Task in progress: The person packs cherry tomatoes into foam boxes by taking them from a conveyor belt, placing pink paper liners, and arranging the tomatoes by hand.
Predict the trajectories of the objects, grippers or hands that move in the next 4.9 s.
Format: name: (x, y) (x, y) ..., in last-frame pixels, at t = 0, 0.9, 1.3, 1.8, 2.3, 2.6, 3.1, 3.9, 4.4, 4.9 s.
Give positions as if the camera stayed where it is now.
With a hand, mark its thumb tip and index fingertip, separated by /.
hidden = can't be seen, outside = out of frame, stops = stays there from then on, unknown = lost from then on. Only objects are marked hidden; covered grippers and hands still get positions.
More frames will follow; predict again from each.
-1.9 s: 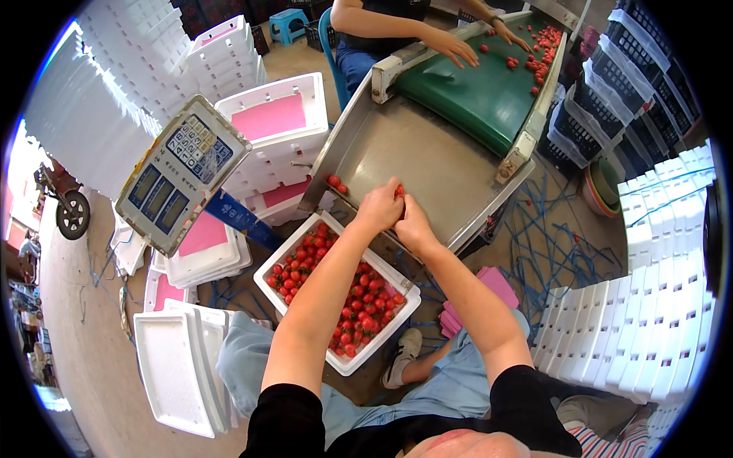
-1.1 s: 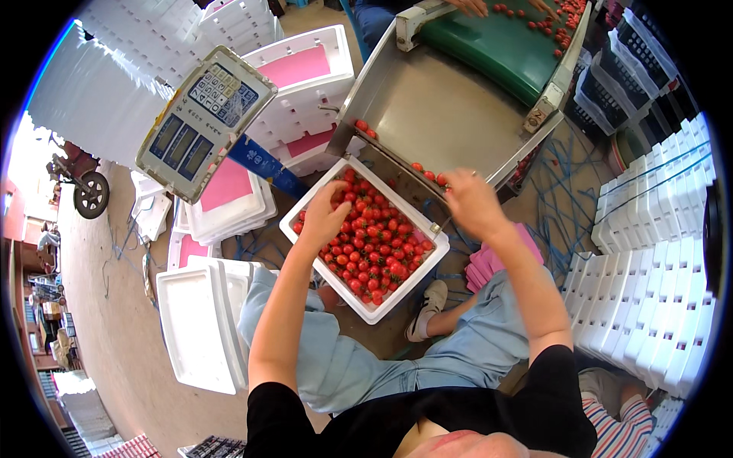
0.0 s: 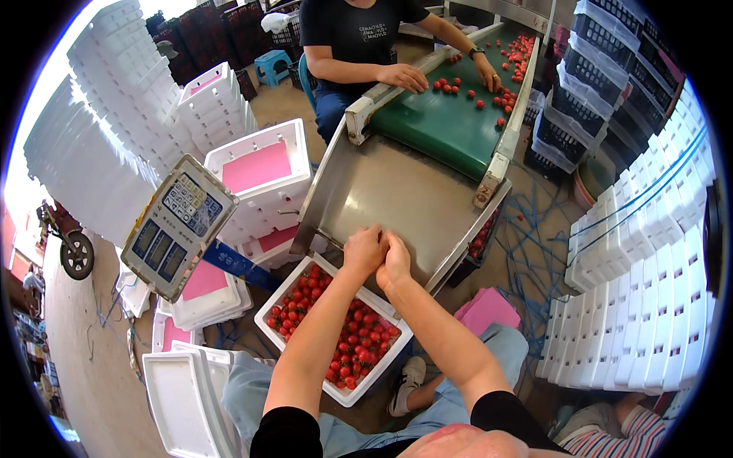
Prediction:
pink paper liner sheet: (488, 313) (488, 313) (488, 313) (488, 313) (488, 313) (488, 313) (494, 319) (494, 303) (473, 290) (317, 340)
left hand: (382, 235)/(373, 236) (286, 289)/(278, 274) (297, 310)/(295, 293) (331, 310)/(332, 290) (346, 321)/(345, 296) (353, 348)/(350, 335) (352, 370)/(337, 340) (383, 361)/(372, 335) (290, 378)/(268, 364) (224, 429)/(206, 423)
right hand: (387, 230)/(379, 228) (488, 347)/(489, 336) (503, 336)/(508, 329) (502, 336)/(507, 331) (500, 337)/(504, 330) (507, 307)/(506, 304) (470, 336)/(475, 331) (514, 321)/(517, 317) (470, 332)/(467, 324) (348, 360)/(344, 356)

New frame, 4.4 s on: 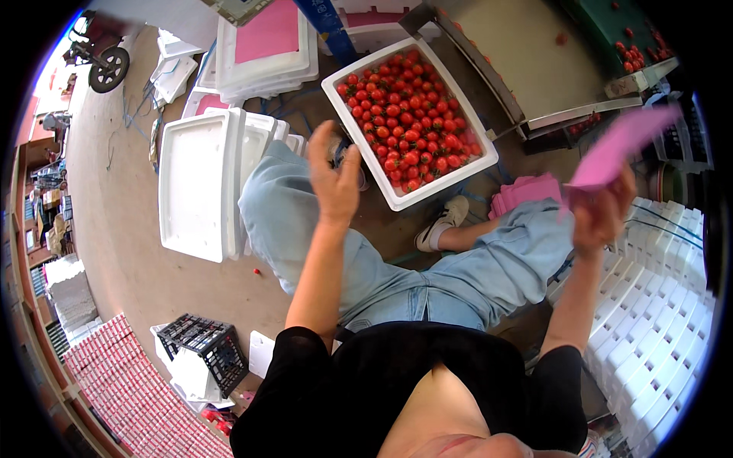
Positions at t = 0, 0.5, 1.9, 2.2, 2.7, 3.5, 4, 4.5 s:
white foam box full of cherry tomatoes: (409, 121) (409, 121) (409, 121) (399, 136) (402, 142) (268, 399) (349, 413) hidden
pink paper liner sheet: (619, 149) (402, 118) hidden hidden hidden hidden hidden hidden
white foam lid with holes: (196, 185) (199, 186) (375, 141) (389, 131) (395, 140) (261, 398) (342, 415) hidden
left hand: (352, 149)/(331, 125) (236, 210)/(217, 201) (305, 202)/(310, 171) (337, 154)/(332, 136) (366, 149)/(372, 142) (289, 424)/(285, 408) (358, 425)/(367, 423) (230, 263)/(207, 260)
right hand: (583, 191)/(584, 181) (422, 156)/(420, 150) (456, 70)/(453, 89) (433, 103)/(447, 103) (453, 107)/(455, 103) (293, 155)/(288, 143) (336, 128)/(329, 118) (471, 189)/(471, 179)

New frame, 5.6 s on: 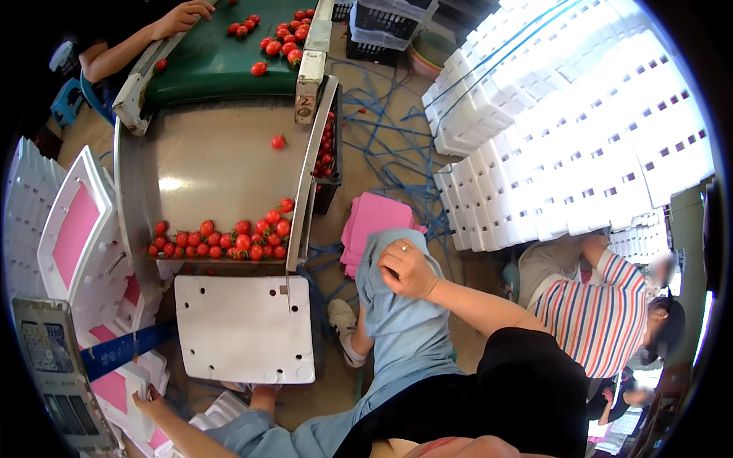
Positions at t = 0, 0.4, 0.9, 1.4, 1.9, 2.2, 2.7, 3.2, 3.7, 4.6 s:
white foam box with pink liner: (114, 387) (108, 451) hidden (245, 426) (255, 377) (248, 343) (234, 332) (235, 332) (231, 333) (207, 368)
bunch of cherry tomatoes: (229, 242) (229, 242) (229, 242) (229, 242) (229, 242) (229, 242) (229, 242) (229, 242) (229, 242) (215, 261)
left hand: (129, 389)/(132, 386) (111, 446)/(118, 444) outside outside/(312, 454) (297, 435)/(277, 431) (303, 389)/(282, 388) (239, 378)/(206, 381) (115, 275)/(102, 265) (115, 268)/(113, 266) (171, 301)/(153, 296)
right hand: (388, 269)/(386, 267) (393, 272)/(392, 270) (360, 395)/(349, 387) (357, 437)/(318, 396) (314, 339)/(299, 333) (314, 309)/(313, 283) (294, 303)/(301, 266) (300, 302)/(305, 271) (304, 297)/(310, 267) (280, 259)/(250, 229)

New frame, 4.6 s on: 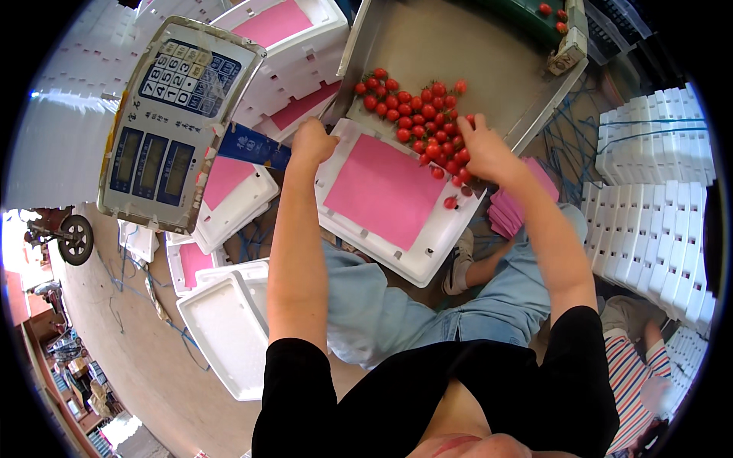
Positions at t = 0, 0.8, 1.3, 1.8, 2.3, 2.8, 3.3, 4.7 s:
metal chute gate with lever: (407, 144) (416, 133) (421, 133) (422, 136) (430, 128) (422, 127) stops
bunch of cherry tomatoes: (426, 124) (394, 184) (380, 200) (378, 209) (396, 194) (398, 202) (405, 205) (405, 205)
left hand: (337, 140)/(317, 128) (334, 139)/(319, 130) (323, 136)/(316, 128) (317, 129)/(309, 123) (348, 91)/(321, 55) (318, 92)/(293, 64) (333, 99)/(319, 73) (359, 130)/(350, 109)
right hand: (472, 159)/(460, 121) (366, 141)/(367, 135) (395, 151)/(398, 145) (362, 136)/(362, 132) (370, 220)/(366, 195) (425, 268)/(416, 248) (553, 246)/(557, 226) (550, 240)/(552, 226)

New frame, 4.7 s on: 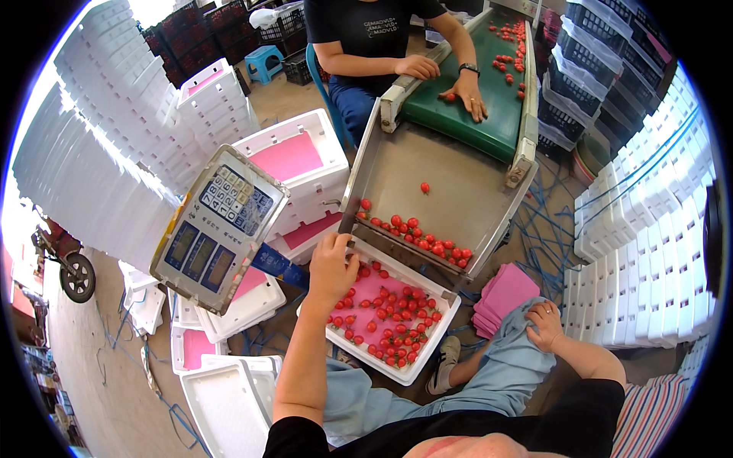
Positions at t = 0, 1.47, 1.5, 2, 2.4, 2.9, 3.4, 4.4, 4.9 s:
left hand: (355, 256)/(350, 238) (359, 299)/(357, 276) (359, 299)/(356, 276) (363, 300)/(361, 273) (361, 300)/(359, 275) (364, 300)/(362, 275) stops

